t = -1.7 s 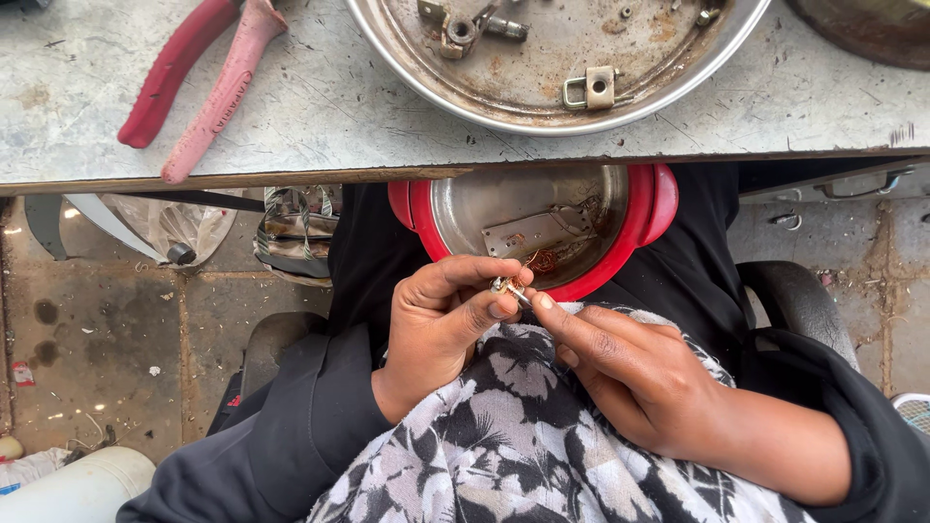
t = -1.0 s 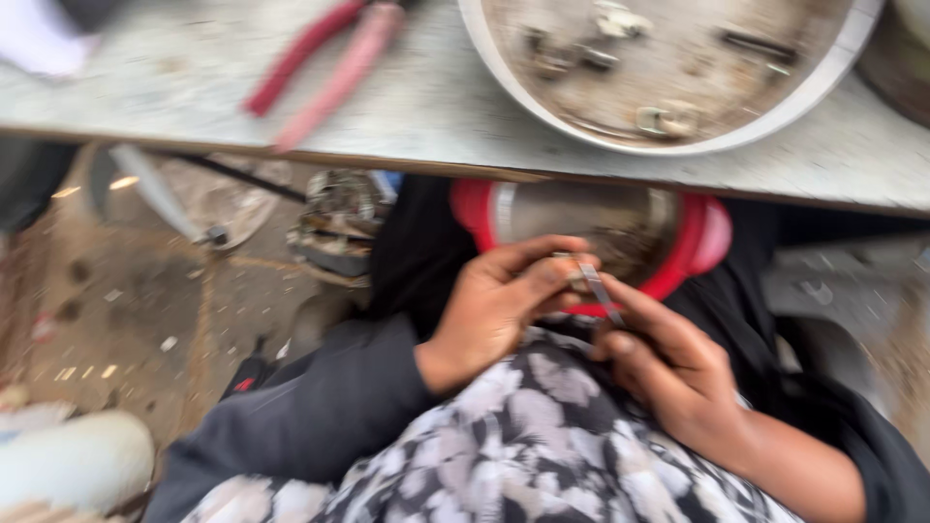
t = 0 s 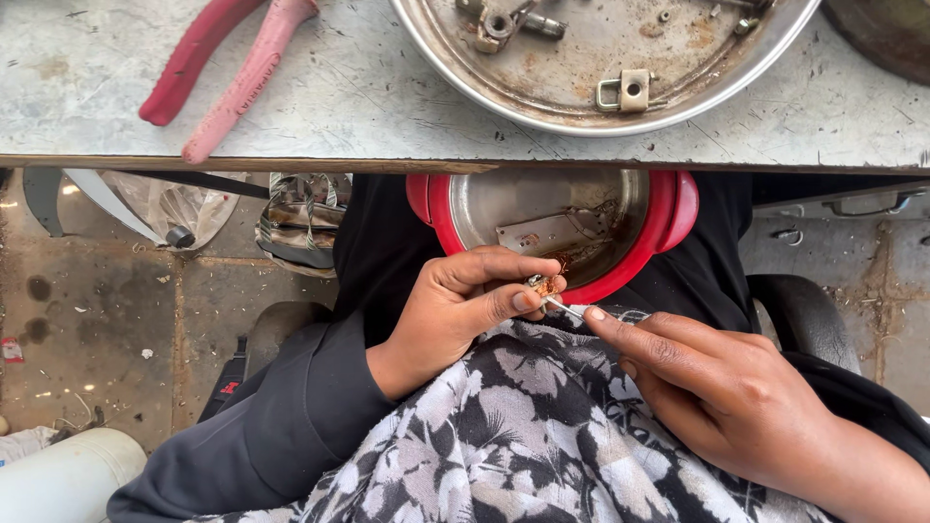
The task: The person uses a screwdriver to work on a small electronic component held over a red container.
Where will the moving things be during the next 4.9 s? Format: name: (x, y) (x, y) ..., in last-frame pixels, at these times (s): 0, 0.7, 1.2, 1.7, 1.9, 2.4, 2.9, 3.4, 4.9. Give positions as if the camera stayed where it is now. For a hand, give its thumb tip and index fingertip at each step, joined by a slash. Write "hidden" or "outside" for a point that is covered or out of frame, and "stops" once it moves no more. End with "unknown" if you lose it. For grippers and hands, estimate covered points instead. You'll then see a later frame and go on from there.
small copper coil component: (541, 289) (529, 298) (544, 323) (550, 385) (548, 383) (545, 386) (544, 376) (537, 352) (538, 344)
green-handled screwdriver: (575, 314) (562, 312) (599, 347) (611, 375) (604, 378) (593, 386) (596, 366) (581, 348) (591, 342)
left hand: (527, 295)/(550, 266) (524, 309)/(541, 280) (522, 316)/(559, 295) (532, 370)/(565, 367) (531, 370)/(566, 367) (531, 374)/(563, 369) (529, 365)/(560, 356) (526, 348)/(546, 337) (521, 335)/(546, 326)
right hand: (640, 377)/(597, 313) (609, 365)/(579, 309) (648, 390)/(618, 322) (682, 410)/(615, 354) (675, 417)/(608, 360) (654, 413)/(601, 373) (653, 396)/(601, 354) (625, 374)/(591, 337) (624, 370)/(599, 334)

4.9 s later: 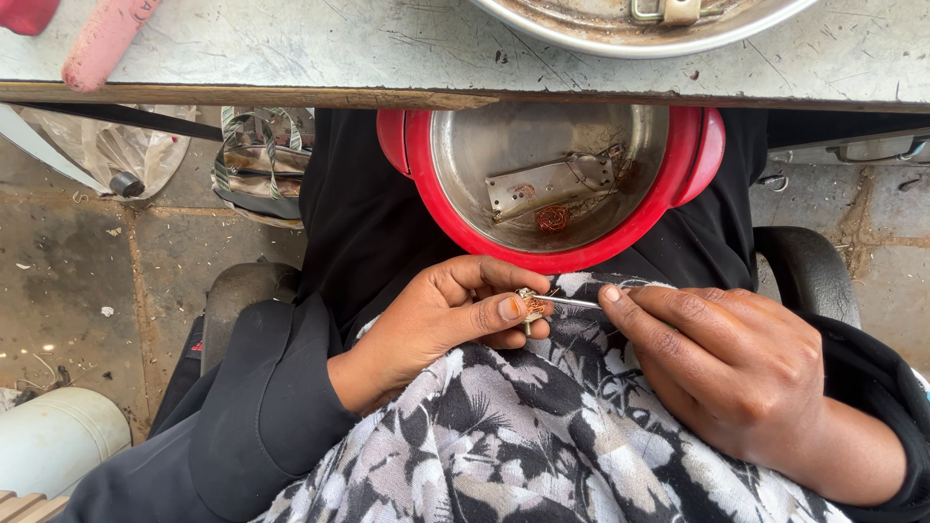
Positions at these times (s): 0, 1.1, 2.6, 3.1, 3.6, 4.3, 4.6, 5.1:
small copper coil component: (532, 307) (533, 319) (539, 325) stops
green-handled screwdriver: (596, 305) (597, 314) (610, 325) (609, 316) (603, 319) (613, 327) stops
left hand: (513, 298)/(541, 286) (519, 310)/(550, 299) (524, 318)/(557, 308) (523, 315)/(555, 306) (525, 316)/(555, 309) (527, 324)/(560, 317) stops
right hand: (632, 335)/(607, 296) (650, 349)/(611, 304) (655, 353)/(628, 312) (655, 346)/(626, 302) (650, 345)/(620, 305) (666, 350)/(623, 311) (667, 347)/(625, 308) (663, 362)/(623, 314)

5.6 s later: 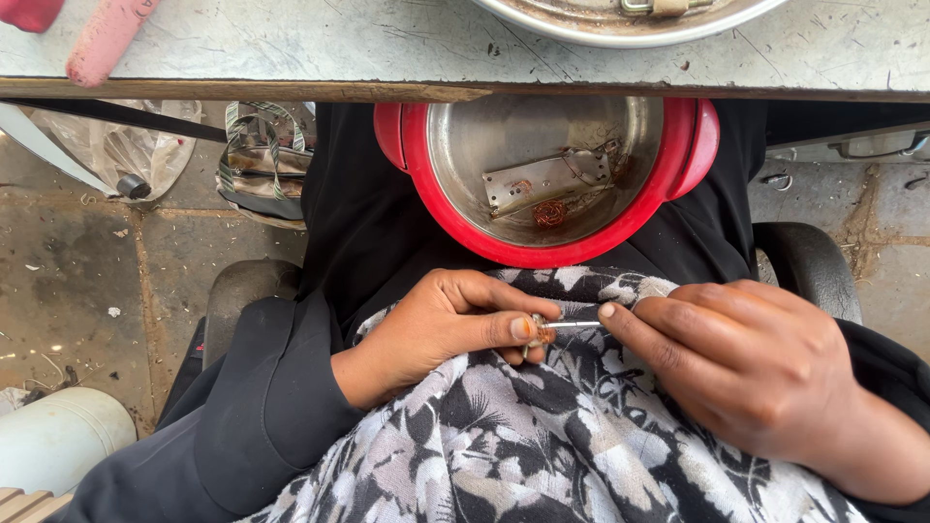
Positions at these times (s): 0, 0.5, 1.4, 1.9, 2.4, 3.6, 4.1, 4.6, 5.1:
small copper coil component: (538, 331) (541, 369) (541, 391) (551, 374) (549, 355) stops
green-handled screwdriver: (597, 324) (595, 348) (579, 373) (578, 360) (585, 346) (607, 340) stops
left hand: (526, 326)/(553, 313) (537, 348)/(563, 349) (547, 372)/(566, 377) (546, 353)/(574, 361) (537, 338)/(575, 334) (536, 337)/(570, 336) (535, 333)/(568, 332) (533, 330)/(565, 326) (537, 337)/(565, 332)
right hand: (652, 355)/(614, 310) (661, 369)/(608, 332) (637, 388)/(587, 357) (606, 362)/(591, 352) (606, 345)/(601, 354) (653, 354)/(622, 324) (646, 356)/(620, 322) (646, 355)/(623, 321) (657, 365)/(622, 328)

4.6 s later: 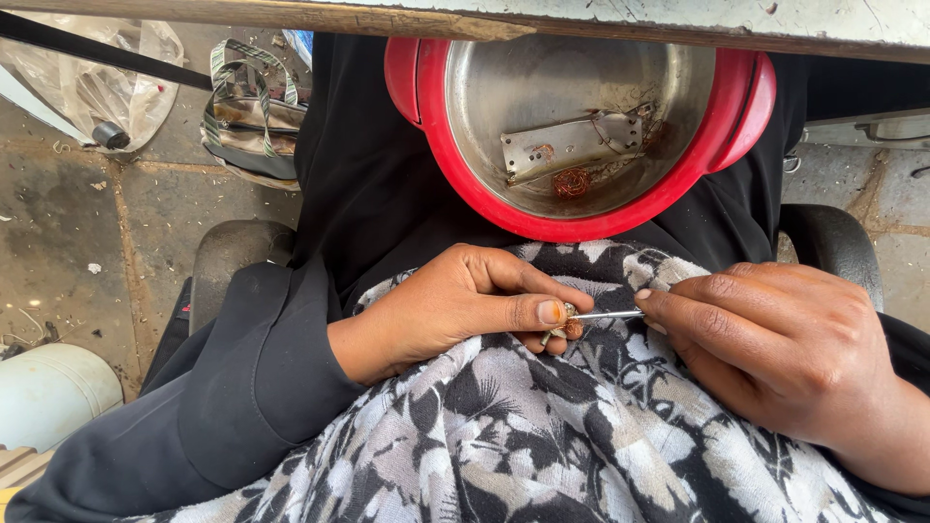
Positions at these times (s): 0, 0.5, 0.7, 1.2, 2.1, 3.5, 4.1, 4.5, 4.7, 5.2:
small copper coil component: (564, 325) (563, 330) (560, 352) (566, 331) (564, 334) (564, 357) (569, 331) (568, 346) stops
green-handled screwdriver: (629, 314) (627, 320) (611, 337) (633, 318) (631, 320) (616, 343) (633, 321) (623, 332) stops
left hand: (551, 308)/(583, 303) (555, 315)/(582, 311) (562, 330)/(587, 330) (557, 312)/(588, 311) (558, 312)/(585, 312) (564, 334)/(584, 337) (557, 312)/(587, 313) (563, 323)/(588, 328) stops
right hand: (670, 337)/(650, 300) (678, 347)/(646, 307) (660, 353)/(624, 317) (685, 341)/(653, 303) (680, 345)/(656, 307) (677, 362)/(638, 328) (679, 342)/(657, 303) (667, 349)/(643, 313) (671, 346)/(648, 311) (657, 348)/(636, 315)

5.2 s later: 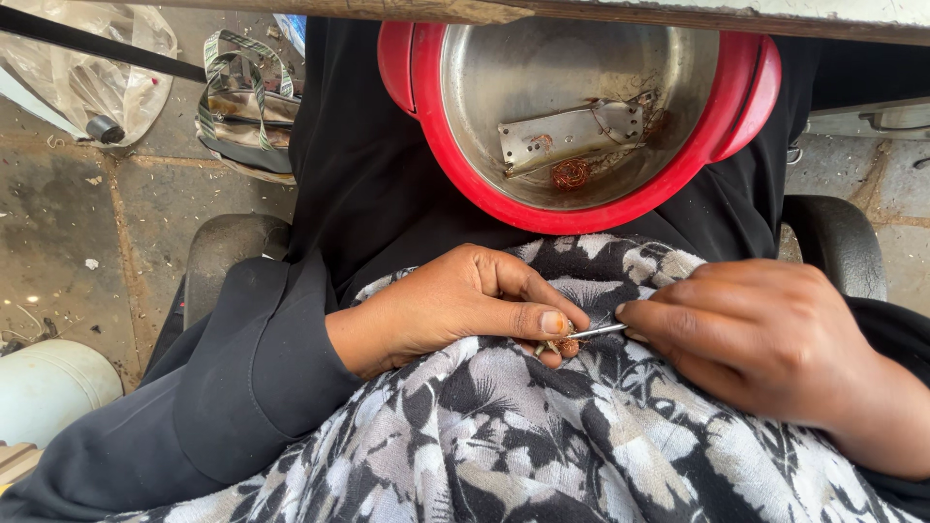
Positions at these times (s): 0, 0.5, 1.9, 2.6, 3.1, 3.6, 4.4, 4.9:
green-handled screwdriver: (615, 328) (629, 319) (612, 323) (598, 334) (593, 335) (621, 325) (594, 336) (617, 328)
left hand: (554, 318)/(581, 322) (554, 312)/(583, 316) (547, 309)/(572, 313) (548, 330)/(567, 333) (550, 332)/(570, 338) (554, 321)/(575, 323) (553, 324)/(568, 327) (555, 318)/(576, 321)
right hand: (650, 344)/(629, 310) (675, 341)/(653, 305) (661, 356)/(631, 311) (654, 351)/(617, 318) (643, 347)/(610, 314) (660, 343)/(644, 308) (649, 355)/(613, 320) (654, 346)/(636, 312)

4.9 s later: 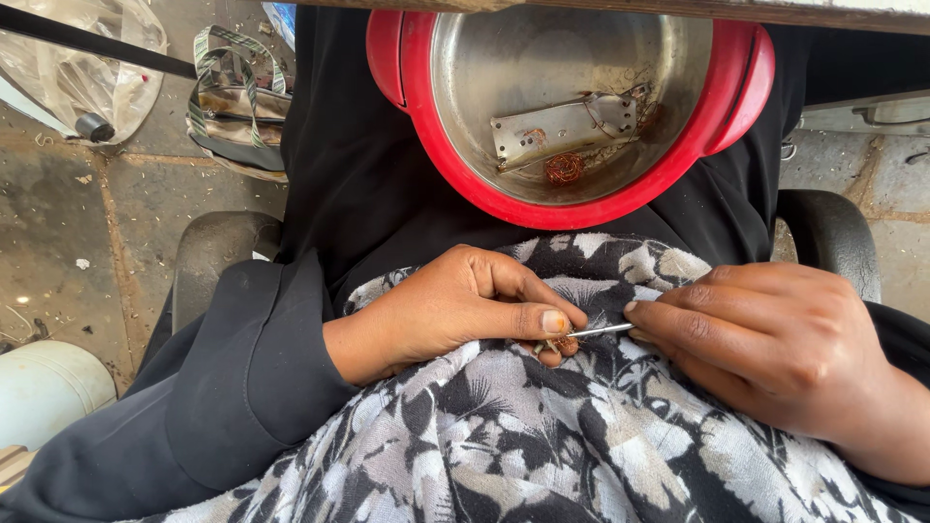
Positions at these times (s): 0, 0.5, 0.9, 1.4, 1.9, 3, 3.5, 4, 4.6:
small copper coil component: (559, 343) (556, 336) (554, 340) (564, 331) (553, 307) (568, 244) (561, 225) (558, 229) (595, 187)
green-handled screwdriver: (620, 327) (612, 326) (601, 327) (604, 322) (602, 302) (631, 206) (615, 198) (615, 204) (652, 190)
left hand: (557, 317)/(578, 319) (555, 311)/(575, 312) (557, 314)/(578, 316) (557, 305)/(585, 307) (543, 286)/(568, 277) (561, 208)/(600, 212) (556, 198)/(588, 189) (552, 199)/(571, 190) (557, 195)/(601, 152)
right hand: (658, 344)/(640, 310) (666, 352)/(631, 309) (639, 341)/(622, 314) (633, 330)/(622, 310) (658, 326)/(627, 281) (668, 224)/(661, 188) (605, 255)/(609, 165) (599, 249)/(598, 183) (633, 216)/(629, 158)

